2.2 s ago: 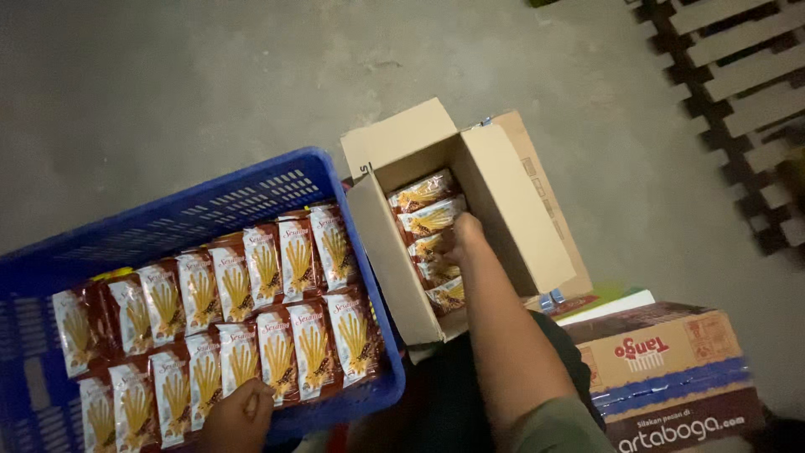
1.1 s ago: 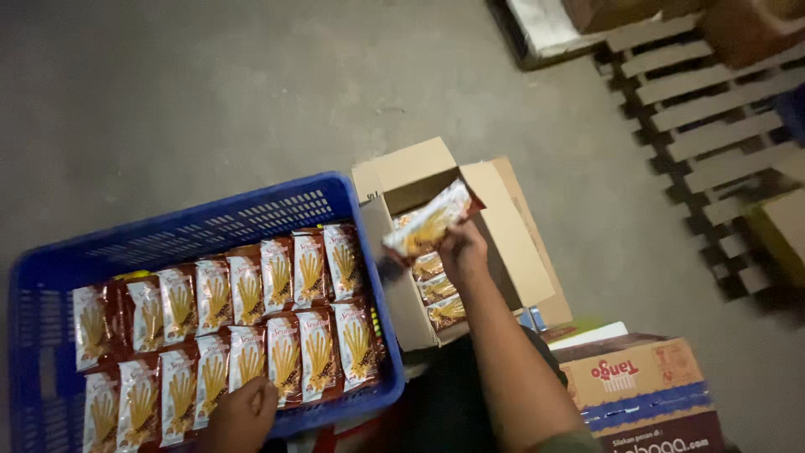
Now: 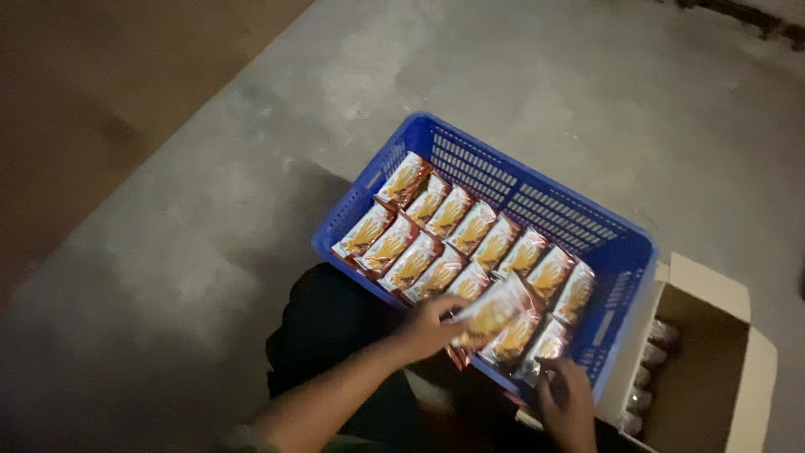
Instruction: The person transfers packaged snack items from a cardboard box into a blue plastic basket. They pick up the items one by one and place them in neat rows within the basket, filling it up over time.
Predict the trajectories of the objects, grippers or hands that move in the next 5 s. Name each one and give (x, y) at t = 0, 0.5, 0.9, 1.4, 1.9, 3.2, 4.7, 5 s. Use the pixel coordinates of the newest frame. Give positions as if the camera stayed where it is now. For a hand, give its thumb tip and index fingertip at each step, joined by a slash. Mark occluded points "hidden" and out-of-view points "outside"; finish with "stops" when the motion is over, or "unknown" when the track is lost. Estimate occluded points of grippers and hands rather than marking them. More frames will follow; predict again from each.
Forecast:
white and brown snack packet: (491, 315) (440, 183) (439, 188) (437, 192) (437, 191) (431, 192) stops
white and brown snack packet: (647, 350) (647, 350) (647, 350) (647, 350) (647, 350) (647, 350) (673, 327) (696, 365)
left hand: (467, 320)/(470, 306) (427, 190)/(424, 185) (423, 199)/(421, 194) (427, 207)/(429, 191) (436, 223)/(438, 192) (457, 302)/(450, 306) (444, 302)/(440, 310) (454, 309)/(451, 305)
right hand: (539, 375)/(538, 364) (541, 377)/(539, 374) (543, 379)/(538, 377) (546, 374)/(537, 373) (551, 377)/(546, 377) (580, 362)/(574, 360) (687, 343)/(687, 350) (706, 383)/(701, 397)

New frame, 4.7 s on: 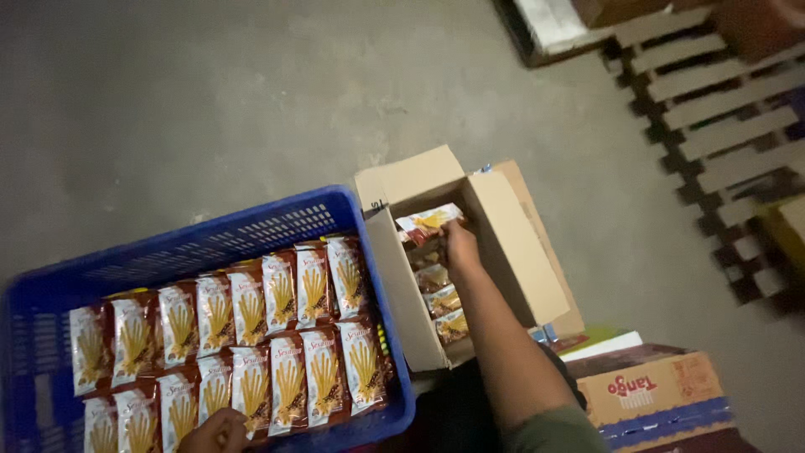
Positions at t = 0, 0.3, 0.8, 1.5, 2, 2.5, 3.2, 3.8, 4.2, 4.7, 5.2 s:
white and brown snack packet: (430, 225) (436, 276) (347, 423) outside (186, 396) (167, 314) (164, 317) stops
left hand: (242, 419)/(248, 427) (253, 419)/(251, 413) (227, 452)/outside outside (171, 428)/(170, 413) (146, 343)/(143, 331) (172, 351)/(160, 321) (235, 420)/(237, 410) (258, 431)/(258, 434) (260, 418)/(253, 448) (258, 421)/(262, 440)
right hand: (446, 229)/(449, 237) (451, 285)/(455, 302) (356, 422)/(347, 413) outside (304, 419)/(312, 415) (321, 406)/(327, 407) (321, 404)/(329, 409) (308, 413)/(318, 413) (341, 412)/(339, 421) (472, 299)/(472, 294) (459, 318)/(470, 297)

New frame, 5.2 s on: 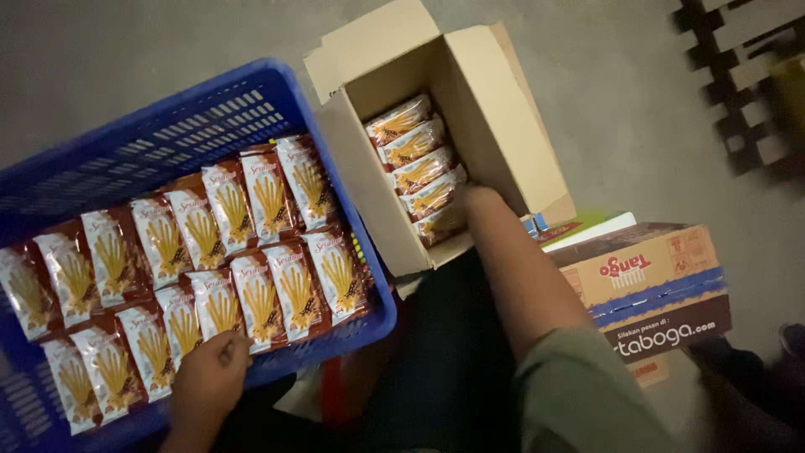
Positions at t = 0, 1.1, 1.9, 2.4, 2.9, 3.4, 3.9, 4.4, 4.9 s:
white and brown snack packet: (444, 223) (450, 199) (320, 397) (189, 348) (135, 258) (152, 244) (141, 255) (154, 242) (154, 241)
left hand: (240, 345)/(249, 361) (238, 342)/(243, 367) (305, 440)/(306, 376) (210, 381)/(213, 366) (135, 284)/(137, 285) (152, 282)/(149, 284) (141, 290)/(117, 291) (173, 275)/(123, 264) (169, 278)/(139, 252)
right hand: (449, 219)/(460, 195) (481, 199)/(483, 188) (341, 350)/(347, 342) (322, 345)/(315, 335) (320, 339)/(329, 322) stops

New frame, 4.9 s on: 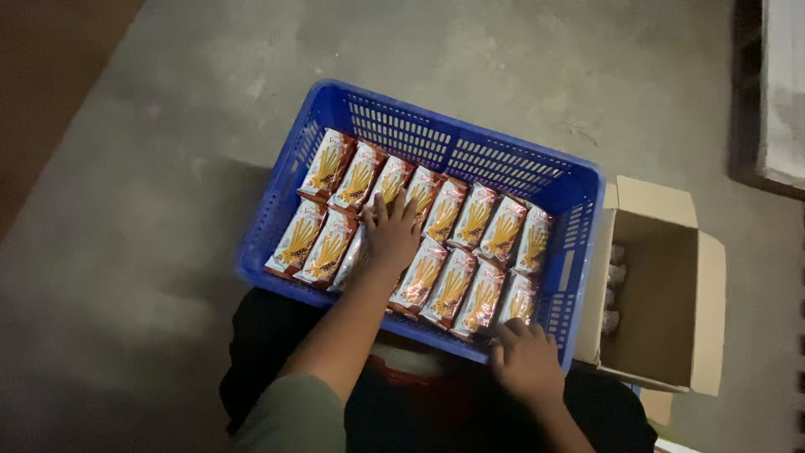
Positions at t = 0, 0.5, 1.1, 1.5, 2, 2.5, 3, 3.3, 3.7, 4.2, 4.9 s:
white and brown snack packet: (610, 321) (610, 321) (610, 321) (610, 321) (589, 314) (647, 293) (622, 335) (551, 350) (488, 318) (455, 212) (453, 206)
left hand: (420, 225)/(414, 196) (438, 253)/(434, 242) (473, 314)/(462, 320) (471, 306)/(461, 318) (466, 300)/(455, 315) (468, 303)/(456, 317) (472, 315)/(467, 318) (482, 347)/(486, 336) (457, 336)/(458, 330) (446, 237)/(440, 238) (426, 227)/(428, 215)
right hand: (494, 345)/(497, 337) (496, 342)/(496, 335) (583, 340)/(580, 345) (639, 317)/(627, 309) (593, 313)/(590, 321) (656, 300)/(643, 304) (642, 337)/(633, 337) (570, 344)/(561, 353) (530, 333)/(516, 334) (504, 334)/(500, 331) (510, 327)/(504, 337)

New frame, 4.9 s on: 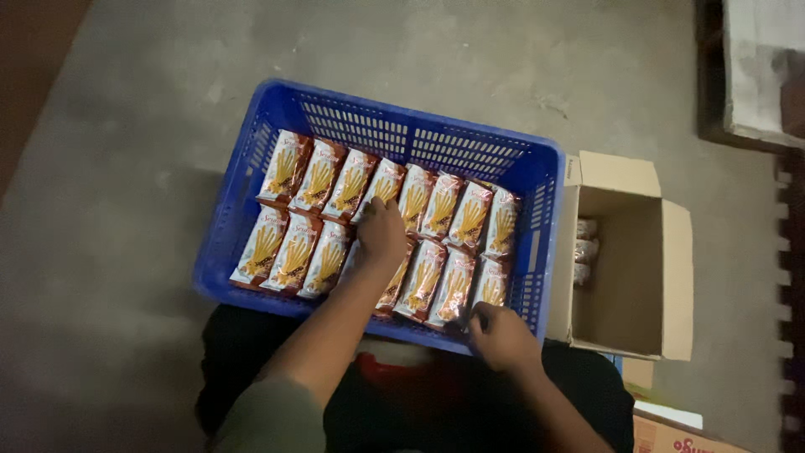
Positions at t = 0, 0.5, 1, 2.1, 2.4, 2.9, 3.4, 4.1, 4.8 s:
white and brown snack packet: (581, 273) (581, 273) (581, 273) (581, 273) (581, 273) (553, 270) (558, 270) (615, 249) (493, 333)
left hand: (388, 223)/(390, 211) (409, 232)/(409, 201) (406, 233)/(407, 218) (434, 303)/(426, 313) (435, 301)/(429, 315) (429, 296)/(421, 307) (431, 297)/(424, 309) (435, 298)/(428, 310) (458, 353)/(460, 346)
right hand: (472, 318)/(469, 328) (473, 317)/(471, 327) (474, 317)/(472, 326) (552, 319)/(538, 312) (626, 268)/(631, 274) (571, 270)/(560, 274) (570, 271)/(561, 273) (631, 262)/(624, 260) (512, 321)/(503, 328)

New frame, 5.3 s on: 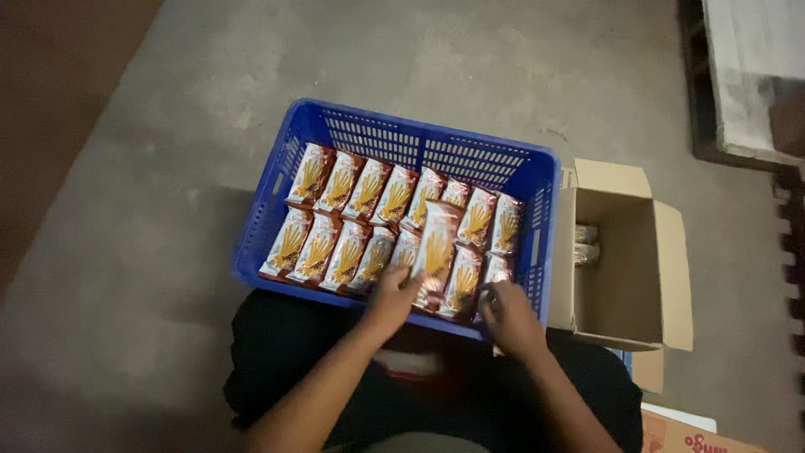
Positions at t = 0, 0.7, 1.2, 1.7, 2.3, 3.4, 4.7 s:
white and brown snack packet: (435, 253) (453, 207) (451, 207) (451, 205) (445, 208) stops
white and brown snack packet: (586, 254) (586, 254) (586, 254) (586, 254) (586, 254) (558, 249) (555, 275)
left hand: (429, 274)/(425, 289) (445, 219)/(434, 230) (449, 232)/(451, 214) (450, 231)/(451, 214) (459, 298)/(452, 300) (455, 288)/(448, 301) (469, 300)/(462, 303)
right hand: (481, 300)/(483, 292) (484, 301)/(484, 300) (485, 302)/(484, 301) (485, 300)/(484, 298) (488, 300)/(488, 298) (561, 247)/(554, 256) (567, 284)/(581, 282)

